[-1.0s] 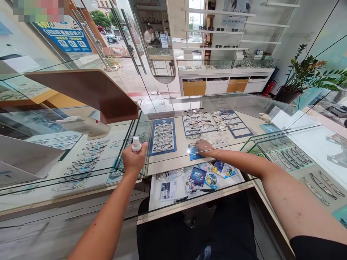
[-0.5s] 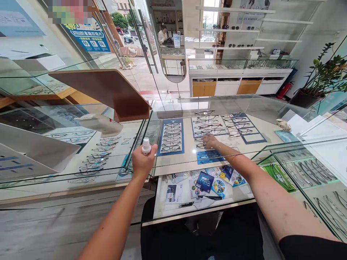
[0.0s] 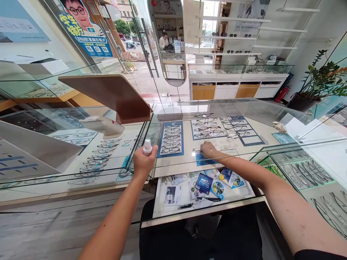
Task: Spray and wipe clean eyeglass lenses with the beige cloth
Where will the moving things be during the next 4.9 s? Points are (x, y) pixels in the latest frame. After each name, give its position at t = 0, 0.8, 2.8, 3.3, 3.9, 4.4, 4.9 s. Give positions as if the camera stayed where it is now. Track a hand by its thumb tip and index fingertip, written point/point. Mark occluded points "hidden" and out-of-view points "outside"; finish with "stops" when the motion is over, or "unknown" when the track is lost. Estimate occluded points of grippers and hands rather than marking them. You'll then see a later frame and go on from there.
thin dark-framed eyeglasses: (198, 138) (183, 129) stops
thin metal-framed eyeglasses: hidden hidden hidden hidden hidden (186, 200) (181, 120)

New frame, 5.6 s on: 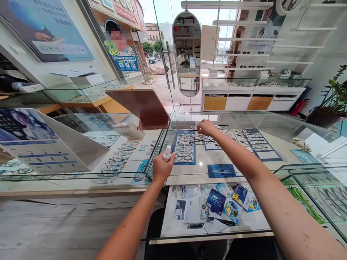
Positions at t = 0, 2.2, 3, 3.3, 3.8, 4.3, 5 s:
small white spray bottle: (167, 154) (164, 154) (160, 151) (159, 149) (159, 152) (153, 154) (134, 158)
light thin-framed eyeglasses: hidden (207, 153) (196, 126) (193, 122) hidden hidden hidden
left hand: (173, 154)/(170, 161) (173, 151)/(166, 162) (164, 149)/(163, 152) (162, 146)/(163, 154) (162, 148)/(164, 155) (163, 153)/(156, 157) (140, 152)/(138, 155)
right hand: (198, 131)/(198, 131) (206, 164)/(204, 158) (197, 129)/(201, 130) (191, 120)/(197, 122) (180, 135)/(185, 136) (189, 199)/(194, 197) (187, 159)/(185, 158)

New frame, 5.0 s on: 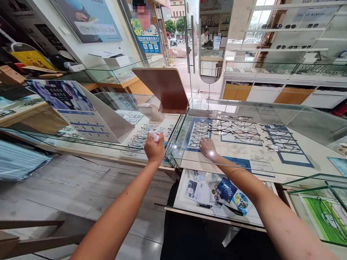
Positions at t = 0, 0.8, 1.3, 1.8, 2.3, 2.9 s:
black round-framed eyeglasses: (197, 145) (195, 146) (198, 155) (208, 203) (185, 134) (185, 130)
left hand: (161, 133)/(159, 135) (161, 133)/(158, 137) (152, 145)/(147, 142) (186, 158)/(183, 144) (184, 158)/(188, 147) (181, 160)/(190, 150)
right hand: (202, 147)/(200, 145) (196, 147)/(198, 145) (202, 159)/(203, 160) (214, 206)/(216, 206) (190, 136)/(191, 137) (190, 132)/(192, 133)

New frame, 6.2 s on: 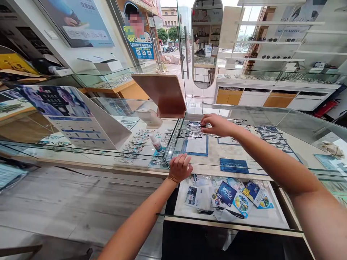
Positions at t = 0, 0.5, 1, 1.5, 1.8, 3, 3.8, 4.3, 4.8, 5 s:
dark round-framed eyeglasses: (196, 128) (187, 122) (188, 122) hidden hidden (190, 122) stops
right hand: (201, 131)/(202, 130) (187, 123)/(190, 123) (188, 120)/(190, 123) (180, 106)/(185, 105) (178, 102)/(183, 105) (197, 195)/(192, 196) unknown

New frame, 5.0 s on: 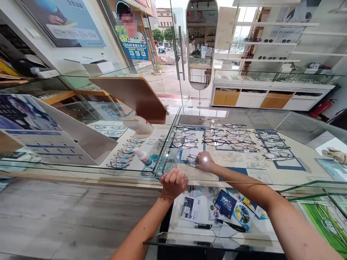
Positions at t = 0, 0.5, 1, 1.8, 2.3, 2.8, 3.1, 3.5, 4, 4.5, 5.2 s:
dark wire-framed eyeglasses: (191, 160) (209, 214) (183, 115) (182, 119) (182, 118) (188, 118) stops
left hand: (182, 173)/(184, 173) (182, 175)/(184, 172) (182, 175)/(184, 173) (181, 174)/(184, 174) (180, 174)/(183, 174) (181, 174)/(184, 172) (180, 182)/(185, 170) (190, 186)/(188, 162) (197, 187)/(188, 161) (196, 184)/(191, 164) (194, 176)/(190, 163)
right hand: (196, 166)/(197, 163) (223, 216)/(216, 210) (185, 120)/(188, 118) (185, 123)/(185, 117) (184, 123)/(184, 121) (215, 149)/(210, 150) (256, 226)/(250, 219) (257, 246)/(250, 217) (244, 205)/(246, 179) (257, 181)/(252, 172) (334, 158)/(341, 151)

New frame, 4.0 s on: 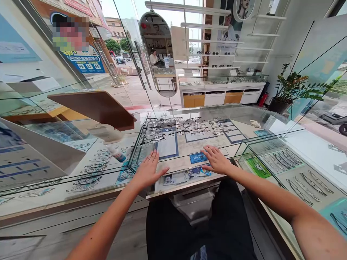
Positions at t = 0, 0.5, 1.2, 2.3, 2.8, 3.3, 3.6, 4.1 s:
brown thin-framed eyeglasses: hidden hidden hidden (222, 125) (181, 112) (183, 112) stops
left hand: (167, 168)/(158, 153) (165, 164)/(159, 152) (163, 160)/(158, 151) (178, 121)/(171, 134) (180, 106)/(182, 111) (182, 108)/(182, 112) (183, 109)/(182, 114) (184, 110)/(183, 114)
right hand: (201, 167)/(200, 151) (206, 149)/(204, 145) (252, 125)/(255, 121) (221, 121)/(222, 126) (184, 109)/(180, 109) (187, 108)/(180, 112) (187, 107)/(183, 113) (185, 110)/(187, 112)

